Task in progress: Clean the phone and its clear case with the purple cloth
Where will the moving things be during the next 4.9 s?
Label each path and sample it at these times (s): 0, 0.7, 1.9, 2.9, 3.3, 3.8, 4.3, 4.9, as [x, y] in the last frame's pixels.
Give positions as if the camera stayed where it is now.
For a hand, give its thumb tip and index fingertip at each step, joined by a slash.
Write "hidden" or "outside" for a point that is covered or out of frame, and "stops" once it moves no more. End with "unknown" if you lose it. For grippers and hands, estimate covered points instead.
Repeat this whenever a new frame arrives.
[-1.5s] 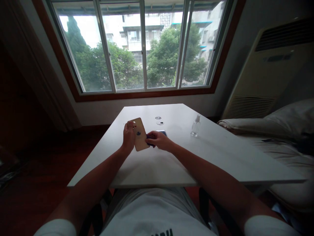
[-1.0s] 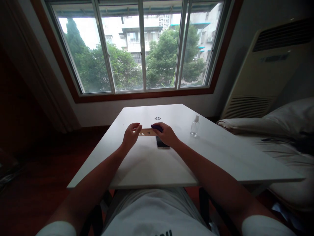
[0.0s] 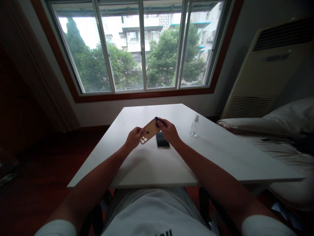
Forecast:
tan phone case: [149, 131] [148, 129] [143, 133] [147, 135] [149, 137] [146, 135] [139, 134] [143, 134]
purple cloth: [159, 122] [158, 122] [151, 132] [153, 130] [155, 125] [152, 132] [150, 137] [152, 132]
left hand: [145, 130]/[143, 133] [144, 127]/[143, 131] [137, 124]/[141, 128] [139, 125]/[140, 125] [143, 129]/[144, 126] [136, 124]/[137, 124] [128, 123]/[131, 126] [141, 128]/[142, 127]
right hand: [158, 122]/[156, 119] [159, 122]/[158, 117] [149, 135]/[148, 129] [150, 133]/[149, 126] [153, 128]/[153, 121] [148, 134]/[147, 130] [148, 140]/[146, 136] [150, 134]/[148, 130]

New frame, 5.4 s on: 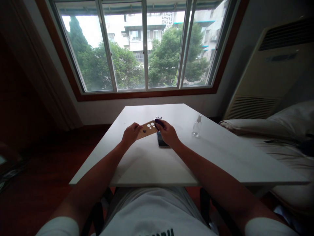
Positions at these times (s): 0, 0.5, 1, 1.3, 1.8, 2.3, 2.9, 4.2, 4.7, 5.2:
tan phone case: [146, 130] [147, 130] [148, 139] [147, 136] [150, 137] [148, 136] [149, 139] stops
purple cloth: [159, 123] [161, 121] [157, 125] [157, 123] [155, 124] [152, 128] [153, 123] [149, 125] [152, 123] [148, 125]
left hand: [141, 126]/[140, 129] [142, 125]/[142, 131] [150, 130]/[148, 132] [148, 128]/[146, 131] [151, 133]/[146, 135] [151, 136]/[148, 136] [152, 136]/[151, 130] [152, 136]/[151, 136] [153, 136]/[152, 135] [152, 134]/[151, 138]
right hand: [157, 125]/[157, 121] [159, 122]/[159, 119] [155, 127]/[154, 124] [156, 126]/[156, 120] [156, 128]/[154, 120] [154, 129]/[151, 124] [157, 129]/[154, 122] [157, 131]/[149, 126] [158, 128]/[152, 122] [156, 131]/[149, 125]

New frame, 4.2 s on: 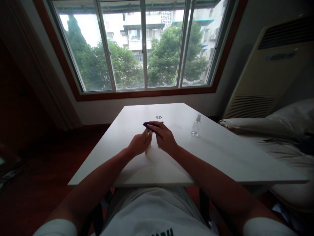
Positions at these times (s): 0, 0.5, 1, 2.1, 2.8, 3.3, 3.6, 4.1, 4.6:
purple cloth: [148, 125] [151, 123] [147, 125] [145, 129] [151, 124] [155, 123] [156, 122] [148, 126] [152, 124]
right hand: [156, 131]/[148, 125] [157, 128]/[151, 122] [155, 131]/[148, 125] [155, 133]/[145, 129] [160, 129]/[150, 123] [157, 126]/[155, 120] [159, 126]/[156, 120] [154, 130]/[150, 125] [157, 128]/[154, 122]

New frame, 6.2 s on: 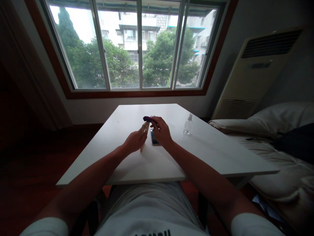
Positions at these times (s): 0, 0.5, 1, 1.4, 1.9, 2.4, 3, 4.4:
purple cloth: [148, 119] [145, 122] [144, 123] [145, 120] [143, 124] [148, 120] [145, 122] [144, 123]
right hand: [153, 123]/[149, 118] [148, 128]/[146, 122] [149, 128]/[145, 121] [151, 125]/[147, 120] [148, 130]/[143, 124] [151, 124]/[150, 119] [150, 126]/[147, 121] [149, 127]/[146, 123]

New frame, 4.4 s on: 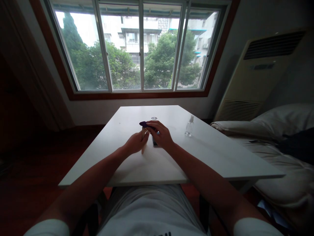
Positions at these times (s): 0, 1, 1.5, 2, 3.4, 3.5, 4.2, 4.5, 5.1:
purple cloth: [145, 125] [143, 124] [143, 125] [146, 122] [151, 120] [151, 120] [148, 125] [148, 125] [148, 122]
left hand: [148, 134]/[147, 138] [148, 134]/[147, 137] [147, 134]/[146, 138] [148, 134]/[146, 138] [148, 135]/[146, 138] [148, 135]/[148, 134] [141, 127]/[140, 121] [144, 130]/[143, 121] [145, 132]/[141, 123]
right hand: [150, 129]/[147, 125] [148, 129]/[145, 124] [148, 130]/[144, 125] [150, 128]/[147, 123] [153, 124]/[152, 120] [153, 124]/[153, 120] [150, 128]/[149, 124] stops

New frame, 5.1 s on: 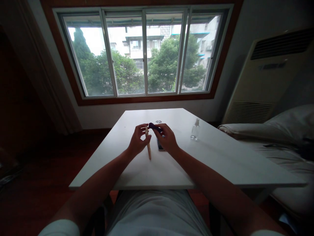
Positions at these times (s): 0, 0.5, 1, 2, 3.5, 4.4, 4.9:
purple cloth: [154, 127] [149, 129] [147, 129] [151, 131] [161, 124] [151, 130] [151, 130]
right hand: [155, 131]/[155, 127] [153, 134]/[149, 128] [155, 135]/[149, 129] [151, 136]/[149, 131] [162, 126]/[162, 122] [153, 135]/[149, 127] [153, 135]/[149, 127]

